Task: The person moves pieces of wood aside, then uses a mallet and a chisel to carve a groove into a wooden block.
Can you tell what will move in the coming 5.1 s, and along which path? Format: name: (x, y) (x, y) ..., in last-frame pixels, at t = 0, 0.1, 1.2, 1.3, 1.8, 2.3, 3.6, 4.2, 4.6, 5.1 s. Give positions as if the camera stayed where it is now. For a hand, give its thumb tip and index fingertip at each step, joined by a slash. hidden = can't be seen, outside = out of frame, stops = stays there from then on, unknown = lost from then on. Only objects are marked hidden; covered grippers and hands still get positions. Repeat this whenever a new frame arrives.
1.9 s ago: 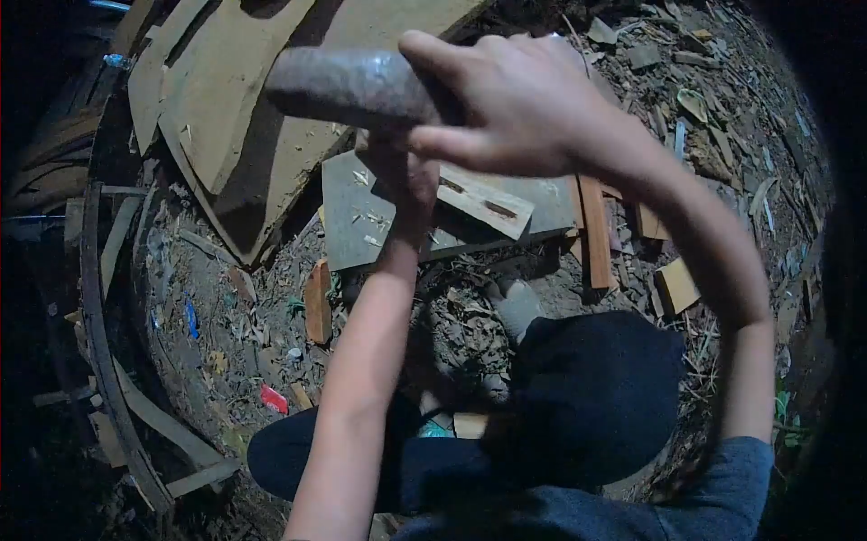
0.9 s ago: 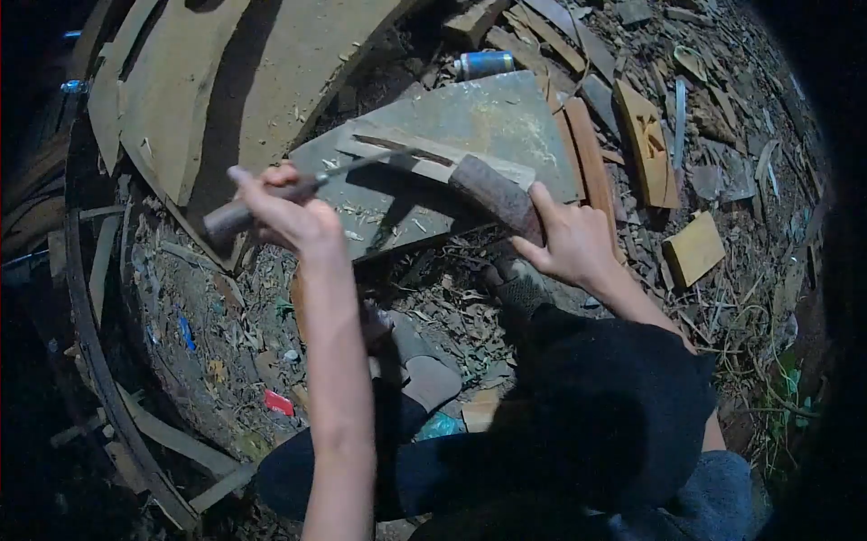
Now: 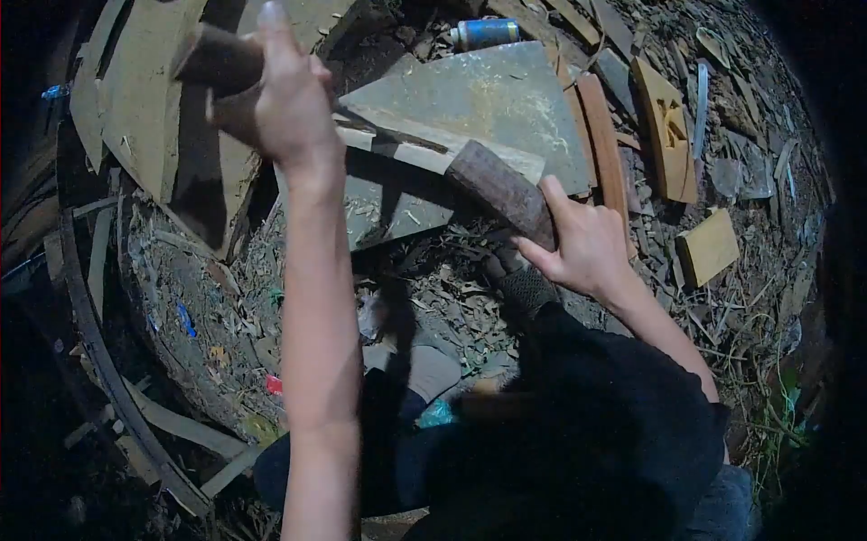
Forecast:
wood-handled chisel: (291, 92) (296, 85) hidden hidden (264, 180) (295, 129) hidden (282, 200) (300, 134) (366, 54)
dark wooden block mallet: (504, 195) (505, 193) (119, 180) (185, 205) (509, 172) (513, 175) (53, 116) (517, 177) stops
left hand: (281, 14)/(286, 43) (294, 11)/(297, 34) (346, 91)/(308, 90) (334, 101)/(297, 100) (191, 153)/(220, 166) (229, 64)/(257, 100) (382, 102)/(333, 94) (216, 158)/(239, 175) (245, 58)/(262, 92) outside/(390, 20)
right hand: (525, 242)/(544, 184) (524, 241)/(545, 183) (305, 230)/(210, 69) (303, 243)/(278, 84) (524, 215)/(552, 162) (526, 222)/(550, 172) unknown

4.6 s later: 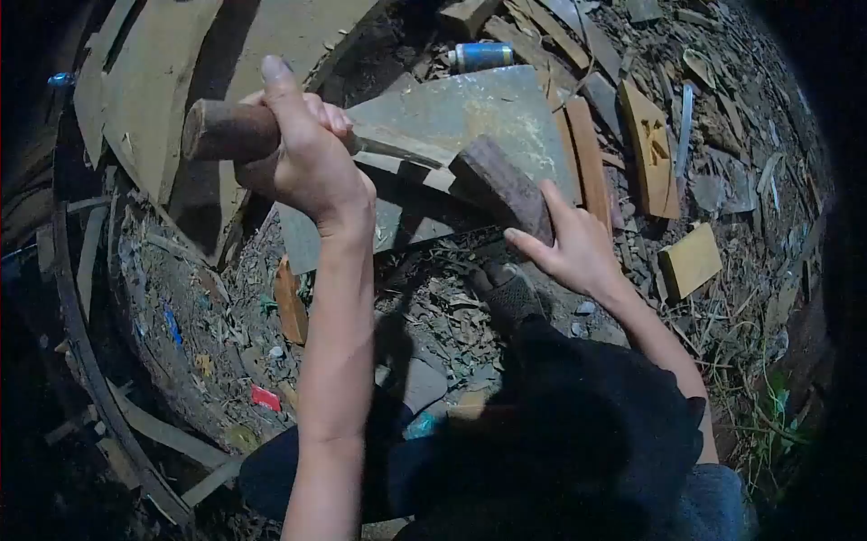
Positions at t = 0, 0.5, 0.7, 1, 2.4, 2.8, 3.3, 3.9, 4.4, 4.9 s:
wood-handled chisel: (314, 138) (379, 71) (371, 93) hidden (305, 136) (276, 149) (367, 77) (344, 89) (433, 72) (458, 51)
dark wooden block mallet: (505, 191) (507, 186) (530, 122) (267, 102) (508, 196) (510, 194) (509, 194) (517, 177) outside (562, 21)
left hand: (272, 62)/(283, 96) (424, 25)/(401, 41) (421, 43)/(395, 61) (393, 93)/(348, 101) (212, 97)/(236, 98) (151, 111)/(202, 97) (300, 3)/(366, 44) (370, 12)/(362, 43) (487, 32)/(461, 35) (498, 40)/(474, 50)
right hand: (514, 236)/(541, 190) (514, 234)/(542, 186) (533, 176)/(551, 123) (472, 187)/outside (522, 243)/(544, 189) (524, 239)/(545, 188) (524, 239)/(546, 186) (523, 218)/(541, 172) (551, 96)/outside (597, 145)/(602, 39)

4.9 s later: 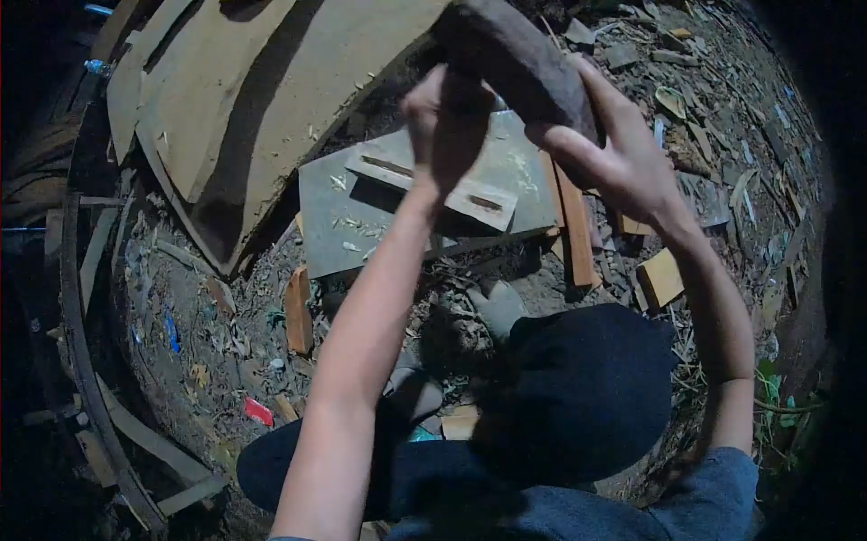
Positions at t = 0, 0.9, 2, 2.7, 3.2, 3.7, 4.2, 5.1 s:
wood-handled chisel: (463, 92) (339, 162) (376, 131) (356, 139) (355, 171) (354, 202) (333, 143) (361, 126)
dark wooden block mallet: (522, 70) (494, 207) (494, 211) (499, 164) (268, 111) (463, 141) (490, 211) (494, 202)
left hand: (488, 85)/(473, 91) (258, 132)/(280, 137) (358, 90)/(350, 97) (385, 110)/(379, 120) (380, 147)/(382, 129) (361, 165)/(354, 170) (295, 106)/(298, 124) (398, 95)/(390, 112)
right hand: (540, 136)/(550, 79) (501, 241)/(525, 205) (502, 246)/(522, 205) (499, 205)/(521, 162) (393, 187)/(369, 73) (480, 198)/(500, 139) (507, 247)/(523, 202) (503, 237)/(525, 196)

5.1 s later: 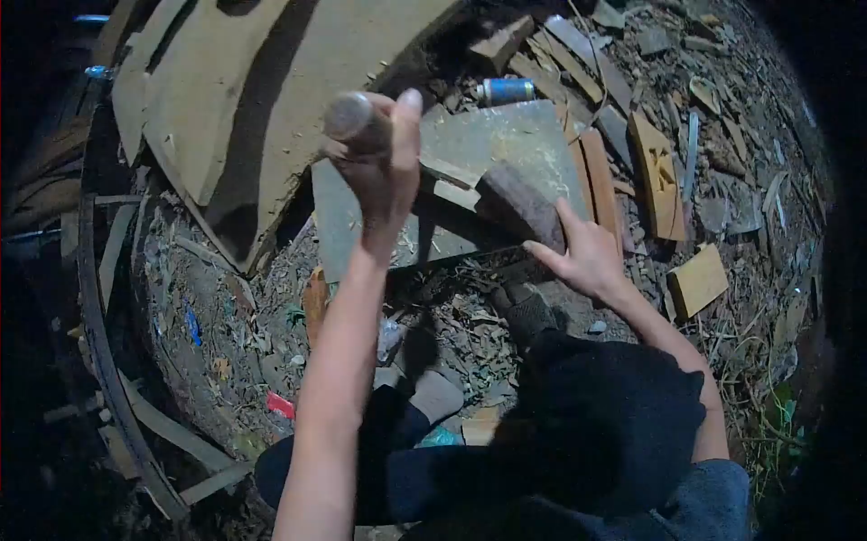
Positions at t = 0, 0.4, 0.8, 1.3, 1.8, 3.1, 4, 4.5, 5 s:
wood-handled chisel: (368, 135) (370, 183) (380, 179) (341, 204) (318, 130) hidden (336, 196) (302, 147) (333, 110)
dark wooden block mallet: (523, 208) (310, 163) (306, 185) (496, 196) (507, 211) (263, 154) (495, 192) (509, 213) (511, 210)
left hand: (410, 96)/(401, 117) (406, 140)/(396, 143) (412, 141)/(397, 124) (337, 157)/(338, 174) (310, 80)/(316, 105) (386, 139)/(373, 139) (346, 145)/(342, 167) (257, 100)/(277, 125) (356, 67)/(358, 94)
right hand: (532, 248)/(556, 201) (417, 217)/(418, 96) (410, 241)/(390, 138) (519, 239)/(532, 181) (529, 252)/(541, 200) (374, 201)/(339, 81) (517, 234)/(535, 176) (532, 255)/(545, 202) (530, 253)/(544, 200)

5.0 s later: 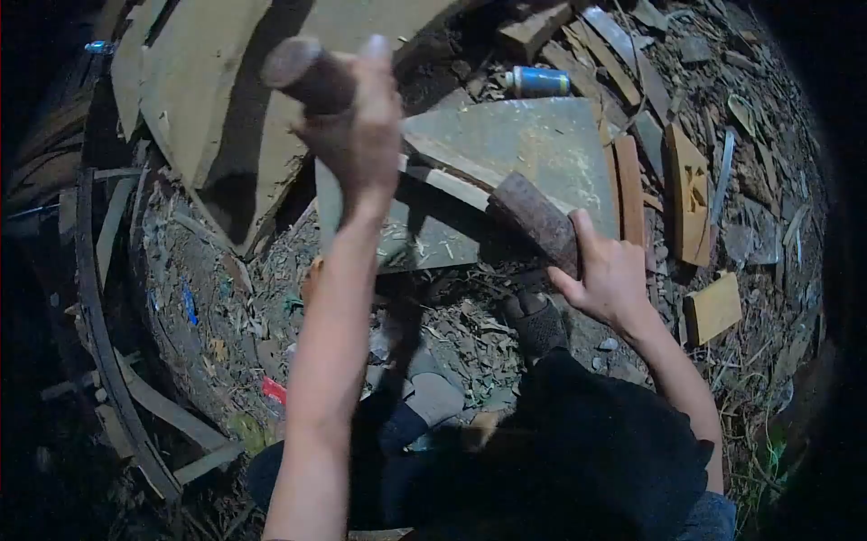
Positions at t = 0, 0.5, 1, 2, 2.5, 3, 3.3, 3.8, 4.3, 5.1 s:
wood-handled chisel: (339, 97) hidden hidden (318, 138) (409, 132) (431, 99) (414, 136) (392, 195) (375, 246) (381, 162)
dark wooden block mallet: (539, 223) (218, 151) (234, 197) (542, 252) (543, 253) (549, 244) (643, 62) (367, 254) (561, 227) (560, 235)
left hand: (372, 43)/(372, 78) (390, 98)/(375, 83) (410, 139)/(383, 110) (251, 78)/(273, 114) (415, 58)/(405, 97) (485, 59)/(472, 91) (475, 91)/(467, 129) (470, 174)/(435, 136) (370, 188)/(369, 205) (295, 88)/(346, 126)
right hand: (555, 273)/(577, 216) (378, 227)/(335, 30) (379, 276)/(347, 142) (561, 300)/(582, 254) (561, 301)/(582, 253) (559, 291)/(584, 244) (620, 227)/(661, 77) (510, 331)/(549, 190) (573, 278)/(602, 214) (572, 284)/(597, 236)

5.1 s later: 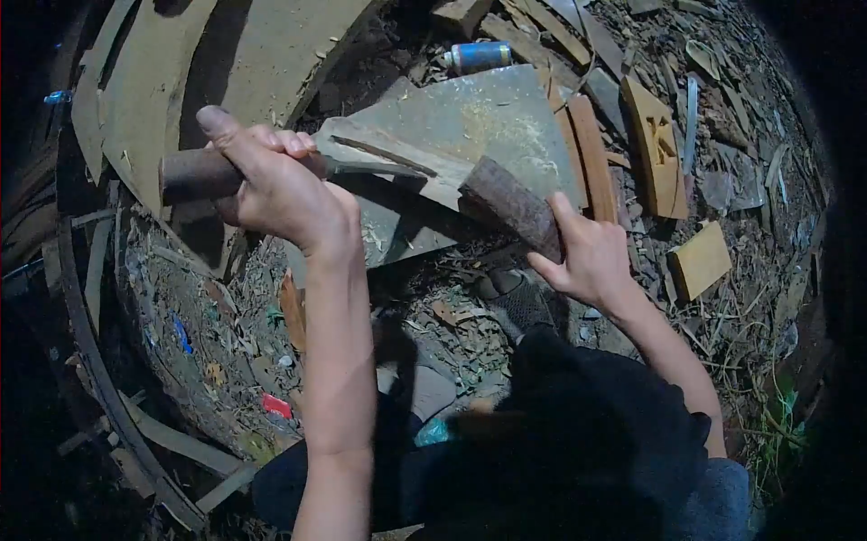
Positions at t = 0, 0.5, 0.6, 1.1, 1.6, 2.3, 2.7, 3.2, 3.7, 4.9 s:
wood-handled chisel: (298, 169) (308, 134) (319, 123) (483, 149) (477, 166) (254, 169) (285, 126) (335, 114) (313, 160) (283, 114)
dark wooden block mallet: (515, 208) (514, 209) (513, 207) (748, 63) (738, 155) (508, 214) (509, 216) (507, 108) (268, 181) (498, 210)
left hand: (204, 119)/(260, 141) (325, 56)/(333, 103) (347, 50)/(340, 95) (499, 114)/(464, 124) (498, 135)/(473, 135) (203, 125)/(228, 149) (296, 60)/(312, 94) (355, 60)/(321, 76) (370, 125)/(323, 106) (159, 97)/(282, 58)
right hand: (536, 257)/(554, 202) (535, 257)/(555, 200) (534, 257)/(554, 199) (651, 291)/(720, 51) (617, 301)/(703, 166) (531, 262)/(549, 203) (532, 265)/(548, 205) (517, 209)/(545, 116) (401, 248)/(360, 90) (517, 258)/(536, 200)

